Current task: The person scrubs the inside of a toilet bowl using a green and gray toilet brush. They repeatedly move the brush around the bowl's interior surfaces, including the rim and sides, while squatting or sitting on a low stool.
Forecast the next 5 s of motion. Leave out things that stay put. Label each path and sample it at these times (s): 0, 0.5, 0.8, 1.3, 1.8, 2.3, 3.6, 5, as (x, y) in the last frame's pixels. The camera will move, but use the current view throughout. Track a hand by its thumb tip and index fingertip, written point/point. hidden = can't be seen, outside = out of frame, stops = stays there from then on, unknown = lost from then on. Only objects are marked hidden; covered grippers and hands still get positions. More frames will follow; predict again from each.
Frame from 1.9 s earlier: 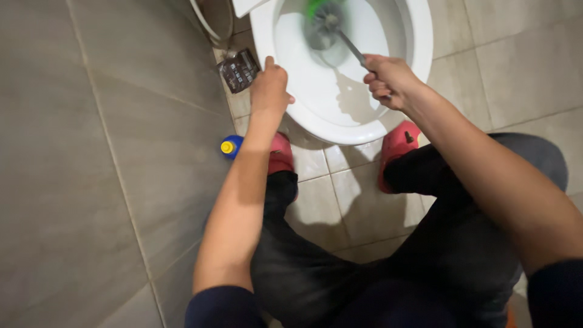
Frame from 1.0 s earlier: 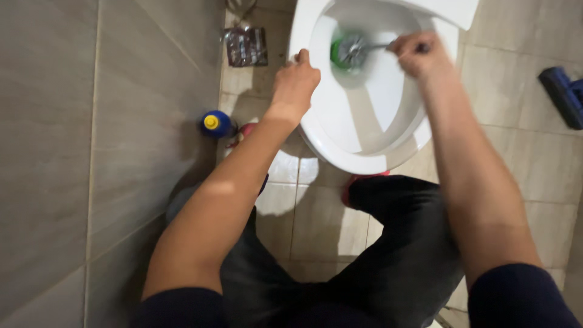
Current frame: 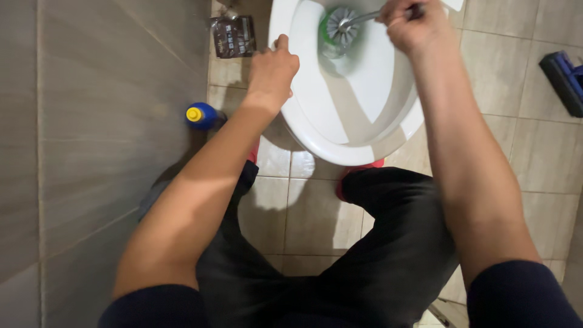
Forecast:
green and gray toilet brush: (359, 20) (344, 54) (344, 42) (347, 44) (361, 59) (339, 47) (355, 55) (361, 56)
left hand: (283, 91)/(284, 70) (282, 73)/(288, 59) (284, 73)/(291, 60) (298, 65)/(302, 54) (290, 71)/(297, 60) (295, 65)/(299, 58) (292, 95)/(291, 73) (297, 101)/(293, 76)
right hand: (405, 4)/(392, 14) (364, 68)/(361, 73) (362, 56)/(362, 60) (365, 64)/(365, 66) (386, 88)/(385, 90) (366, 67)/(363, 68) (362, 73)/(363, 74) (384, 52)/(376, 49)

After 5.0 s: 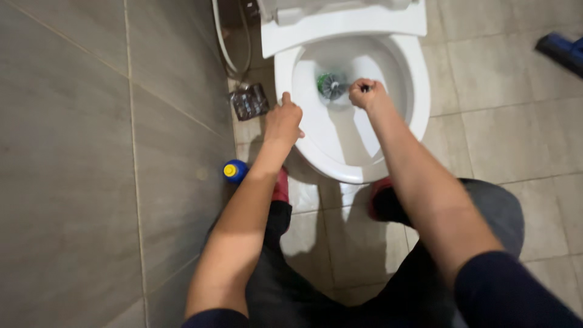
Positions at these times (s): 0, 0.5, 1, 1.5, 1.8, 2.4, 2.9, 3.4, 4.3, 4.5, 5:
green and gray toilet brush: (343, 87) (339, 92) (349, 93) (334, 91) (353, 104) (378, 122) (397, 119) (394, 83) (348, 124) (381, 152) (339, 103)
left hand: (299, 135)/(291, 117) (297, 137)/(292, 115) (300, 136)/(293, 118) (299, 136)/(293, 118) (301, 136)/(296, 113) (307, 130)/(297, 112) (310, 137)/(300, 114) (309, 136)/(298, 113) (287, 122)/(292, 112) (288, 120)/(294, 113) (290, 118)/(295, 113)
right hand: (362, 78)/(354, 78) (358, 107)/(355, 107) (352, 86)/(356, 84) (332, 96)/(333, 95) (374, 115)/(371, 116) (406, 151)/(403, 143) (422, 158)/(418, 145) (420, 123)/(417, 112) (394, 156)/(387, 144) (431, 173)/(419, 162) (373, 133)/(367, 122)

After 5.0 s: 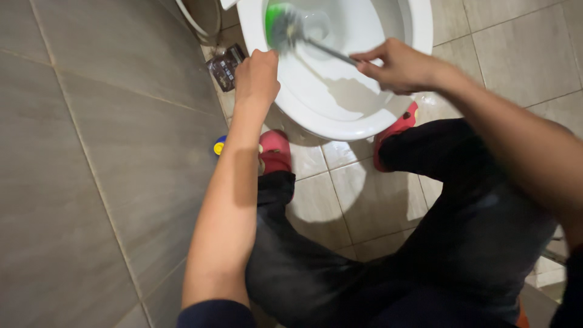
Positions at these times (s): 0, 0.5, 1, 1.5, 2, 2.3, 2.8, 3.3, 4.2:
green and gray toilet brush: (312, 43) (316, 16) (312, 23) (305, 53) (308, 67) (314, 56) (318, 38) (321, 22) (327, 41)
left hand: (265, 75)/(269, 68) (270, 76)/(269, 70) (271, 74)/(265, 69) (275, 78)/(264, 71) (274, 82)/(266, 75) (276, 84)/(266, 76) (278, 82)/(268, 73) (273, 83)/(266, 71) (280, 82)/(274, 71)
right hand: (357, 70)/(349, 59) (354, 52)/(347, 41) (344, 61)/(338, 56) (339, 100)/(330, 82) (347, 110)/(336, 92) (351, 91)/(340, 86) (361, 68)/(346, 59) (355, 57)/(347, 45) (360, 60)/(351, 56)

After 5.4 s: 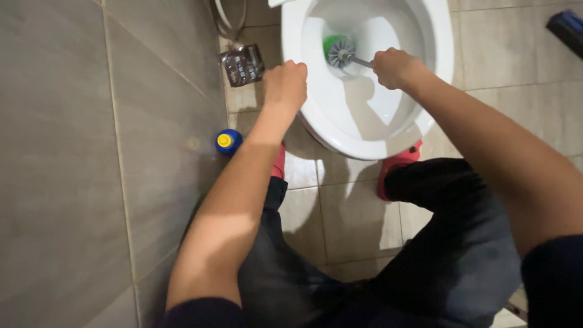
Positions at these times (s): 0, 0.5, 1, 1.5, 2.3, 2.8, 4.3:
green and gray toilet brush: (353, 59) (411, 83) (380, 73) (351, 55) (343, 51) (349, 57) (349, 57)
left hand: (300, 83)/(299, 79) (301, 80)/(299, 77) (302, 80)/(299, 77) (300, 77)/(300, 74) (298, 69)/(297, 62) (301, 71)/(299, 67) (303, 76)/(296, 69)
right hand: (380, 72)/(379, 70) (472, 105)/(457, 94) (424, 84)/(413, 81) (383, 64)/(383, 65) (366, 53)/(365, 56) (358, 71)/(358, 72) (369, 68)/(368, 72)

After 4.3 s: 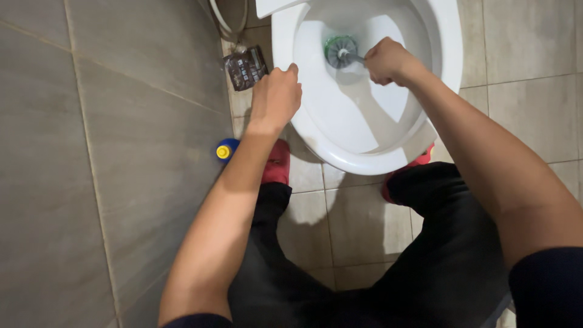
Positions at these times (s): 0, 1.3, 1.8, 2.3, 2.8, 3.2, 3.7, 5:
green and gray toilet brush: (353, 57) (350, 67) (344, 62) (345, 68) (391, 75) (409, 122) (344, 114) (351, 101)
left hand: (299, 86)/(291, 78) (303, 89)/(296, 83) (303, 89)/(295, 83) (304, 90)/(303, 84) (309, 83)/(305, 78) (307, 83)/(303, 77) (299, 85)/(301, 79) (297, 90)/(295, 81)
right hand: (376, 68)/(375, 73) (380, 93)/(380, 94) (355, 74)/(353, 77) (368, 84)/(368, 85) (429, 104)/(427, 92) (458, 165)/(449, 149) (395, 157)/(386, 138) (399, 142)/(381, 122)

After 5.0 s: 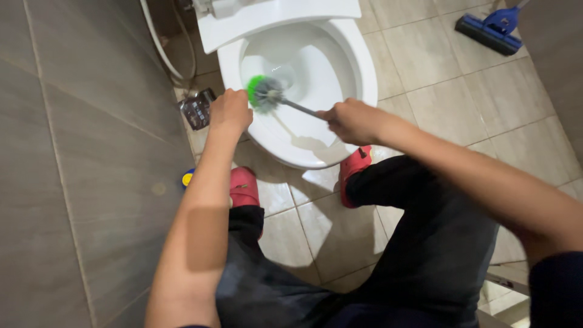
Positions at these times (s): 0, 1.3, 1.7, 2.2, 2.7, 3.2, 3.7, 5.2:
green and gray toilet brush: (289, 103) (338, 126) (283, 91) (289, 102) (290, 110) (290, 115) (296, 112) (348, 132)
left hand: (246, 110)/(243, 104) (246, 115)/(243, 104) (245, 116)/(241, 102) (250, 122)/(239, 107) (244, 117)/(239, 110) (237, 120)/(234, 114) (234, 117)/(233, 114) (257, 137)/(247, 113)
right hand: (334, 127)/(318, 117) (394, 137)/(380, 130) (326, 119)/(313, 109) (337, 123)/(323, 115) (337, 129)/(325, 122) (332, 136)/(316, 129) (337, 124)/(322, 120) (402, 139)/(377, 137)

